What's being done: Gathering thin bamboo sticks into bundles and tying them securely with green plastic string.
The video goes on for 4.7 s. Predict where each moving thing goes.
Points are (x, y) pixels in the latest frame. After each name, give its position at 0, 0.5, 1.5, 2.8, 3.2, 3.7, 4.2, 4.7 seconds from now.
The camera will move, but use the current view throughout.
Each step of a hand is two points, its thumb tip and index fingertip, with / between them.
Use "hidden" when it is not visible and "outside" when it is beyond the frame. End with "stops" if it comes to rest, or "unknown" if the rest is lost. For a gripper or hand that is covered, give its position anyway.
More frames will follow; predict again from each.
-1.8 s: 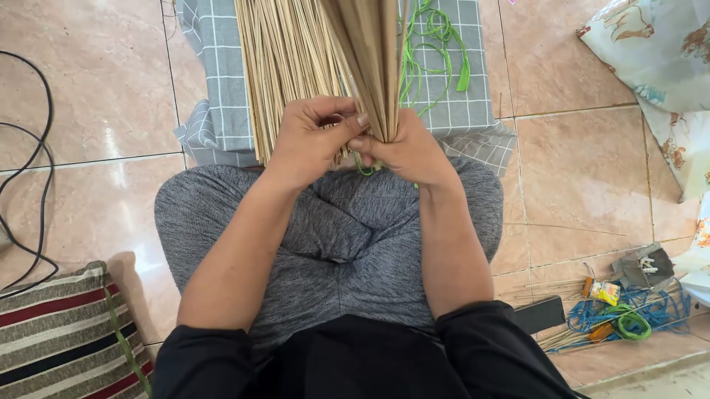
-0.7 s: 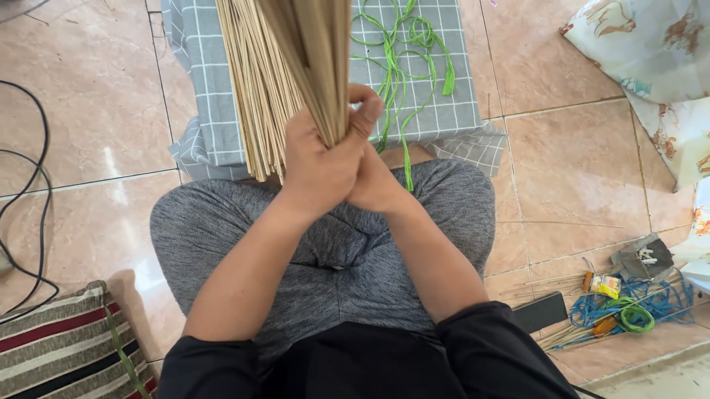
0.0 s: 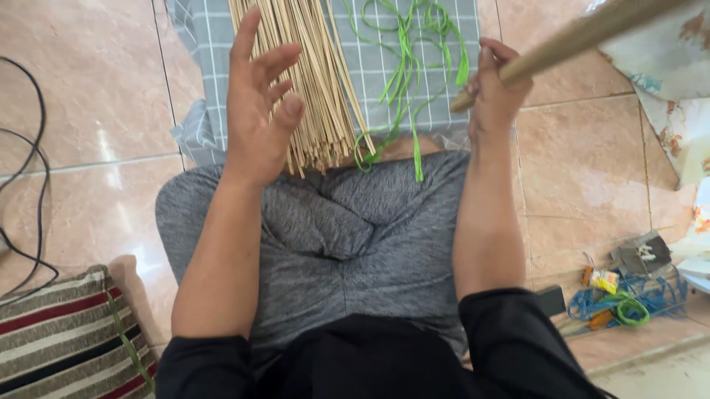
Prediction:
bundle of thin bamboo sticks: (599, 31) (600, 22) (553, 79) (611, 48) (579, 37) (569, 40) (430, 4) (279, 47)
left hand: (301, 102)/(254, 20) (286, 88)/(274, 62) (412, 180)/(386, 86) (348, 123)/(336, 84) (346, 124)/(342, 97) (387, 106)/(387, 83) (475, 22)/(467, 27) outside
right hand: (482, 53)/(487, 42) (472, 67)/(468, 84) (428, 110)/(432, 92) (514, 38)/(527, 32) (488, 46)/(492, 44) (474, 49)/(485, 47) (381, 90)/(396, 68) (354, 128)/(358, 118)

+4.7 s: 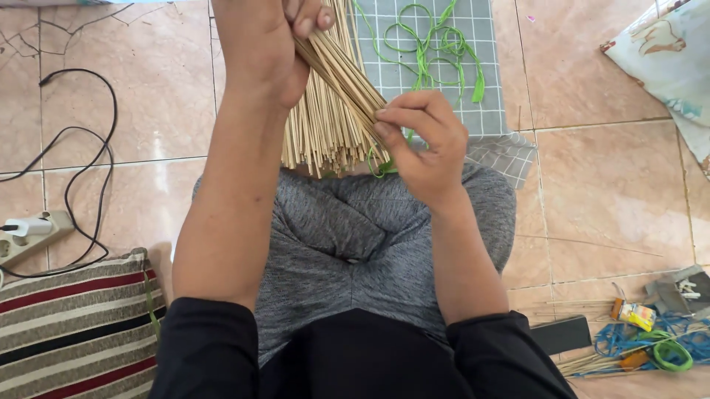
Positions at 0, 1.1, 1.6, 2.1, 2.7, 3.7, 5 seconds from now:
bundle of thin bamboo sticks: (311, 50) (324, 63) (313, 54) (309, 54) (314, 63) (303, 54) (314, 65)
left hand: outside outside/(310, 19) outside/(289, 3) outside/(277, 5) outside/(285, 9) outside/(263, 10) outside/(293, 27)
right hand: (377, 127)/(379, 116) (372, 119)/(374, 113) (389, 123)/(391, 121) (387, 115)/(384, 108) (387, 120)/(374, 113) (380, 120)/(380, 112) (386, 125)/(385, 121)

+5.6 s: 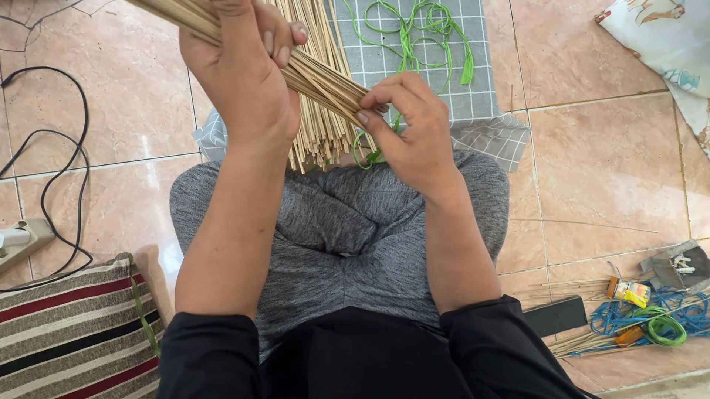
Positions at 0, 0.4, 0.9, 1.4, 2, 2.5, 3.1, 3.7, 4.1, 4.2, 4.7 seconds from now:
bundle of thin bamboo sticks: (283, 64) (285, 65) (286, 71) (282, 68) (281, 69) (281, 67) (240, 52) (193, 29) (188, 37) (182, 34) (522, 29)
left hand: outside/(246, 21) outside/(248, 23) outside/(263, 25) outside/(249, 21) outside/(237, 20) outside/(244, 16) outside/(173, 20) (190, 1)/(227, 32) (221, 16)/(255, 36) (231, 16)/(259, 29) (459, 81)/(453, 78)
right hand: (362, 116)/(364, 106) (362, 119)/(361, 107) (369, 126)/(371, 118) (379, 121)/(378, 100) (376, 126)/(362, 119) (366, 129)/(371, 127) (399, 109)/(399, 96) (470, 95)/(410, 49) (443, 82)/(400, 81) (442, 81)/(401, 85) (462, 101)/outside

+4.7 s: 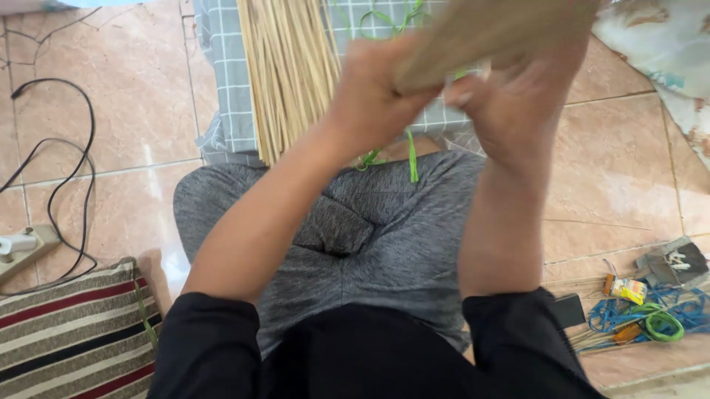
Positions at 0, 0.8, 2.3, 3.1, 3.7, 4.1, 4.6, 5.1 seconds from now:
bundle of thin bamboo sticks: (499, 22) (512, 30) (418, 31) (217, 43) (197, 43) (184, 25) (208, 212) (190, 217)
green plastic string: (413, 157) (413, 157) (413, 157) (413, 157) (413, 157) (413, 157) (413, 157) (411, 116)
left hand: (444, 75)/(438, 72) (425, 113)/(425, 110) (378, 168)/(376, 129) (284, 75)/(304, 112) (333, 93)/(357, 81) (352, 123)/(190, 64) (324, 191)/(303, 198) (318, 155)/(290, 173)
right hand: (447, 94)/outside (400, 93)/outside (342, 90)/(341, 71) (326, 145)/(336, 119) (322, 141)/(320, 115) (350, 128)/(353, 102) (335, 153)/(330, 150) (428, 125)/(404, 96)

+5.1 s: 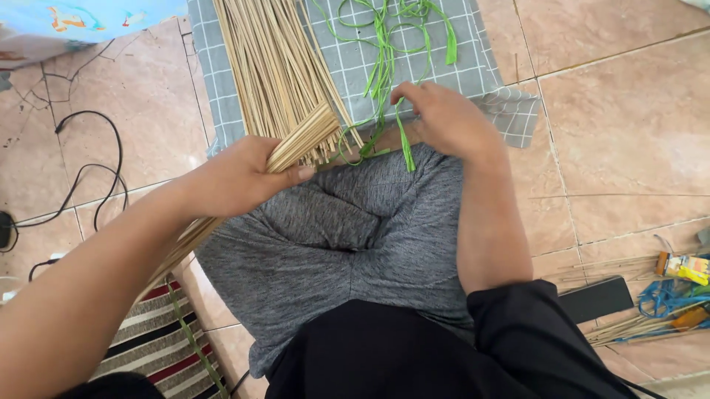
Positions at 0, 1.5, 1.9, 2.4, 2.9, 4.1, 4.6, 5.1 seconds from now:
bundle of thin bamboo sticks: (189, 238) (311, 126) (280, 99) (88, 234) (72, 202) (128, 238) (119, 214) (131, 255)
green plastic string: (399, 116) (307, 127) (310, 134) (314, 157) (303, 135) (340, 209) (307, 156) (359, 196)
left hand: (306, 168)/(282, 187) (334, 146)/(332, 136) (299, 131)/(261, 153) (327, 190)/(288, 199) (304, 145)/(266, 153) (313, 220)/(295, 225) (273, 146)/(263, 153) (331, 219)/(308, 233)
right hand: (425, 122)/(397, 95) (327, 147)/(331, 105) (339, 160)/(335, 159) (309, 142)/(310, 153) (327, 192)/(332, 190) (338, 165)/(331, 165) (355, 221)/(358, 215) (365, 179)/(359, 181)

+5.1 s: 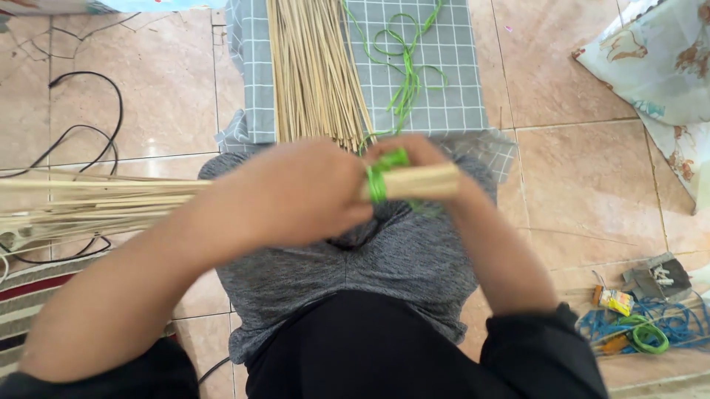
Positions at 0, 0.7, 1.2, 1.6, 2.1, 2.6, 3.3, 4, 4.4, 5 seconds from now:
bundle of thin bamboo sticks: (150, 199) (148, 202) (152, 186) (143, 200) (165, 212) (148, 193) (144, 227) (246, 258) (308, 230) (317, 189)
green plastic string: (377, 183) (362, 157) (360, 198) (339, 159) (373, 219) (340, 168) (341, 164) (328, 144) (344, 123) (350, 102)
left hand: (355, 196)/(329, 209) (343, 174)/(323, 180) (328, 196)/(317, 197) (325, 167)/(292, 173) (345, 207)/(329, 211) (313, 164)/(305, 172) (332, 169)/(302, 178) (333, 144)/(335, 161) (348, 119)/(360, 107) (346, 94)/(344, 95)
right hand: (380, 171)/(376, 171) (363, 204)/(360, 212) (420, 158)/(407, 155) (362, 210)/(350, 214) (375, 156)/(362, 158) (384, 224)/(373, 207) (360, 187)/(348, 187) (361, 180)/(352, 181) (345, 129)/(356, 146) (363, 105)/(365, 106)

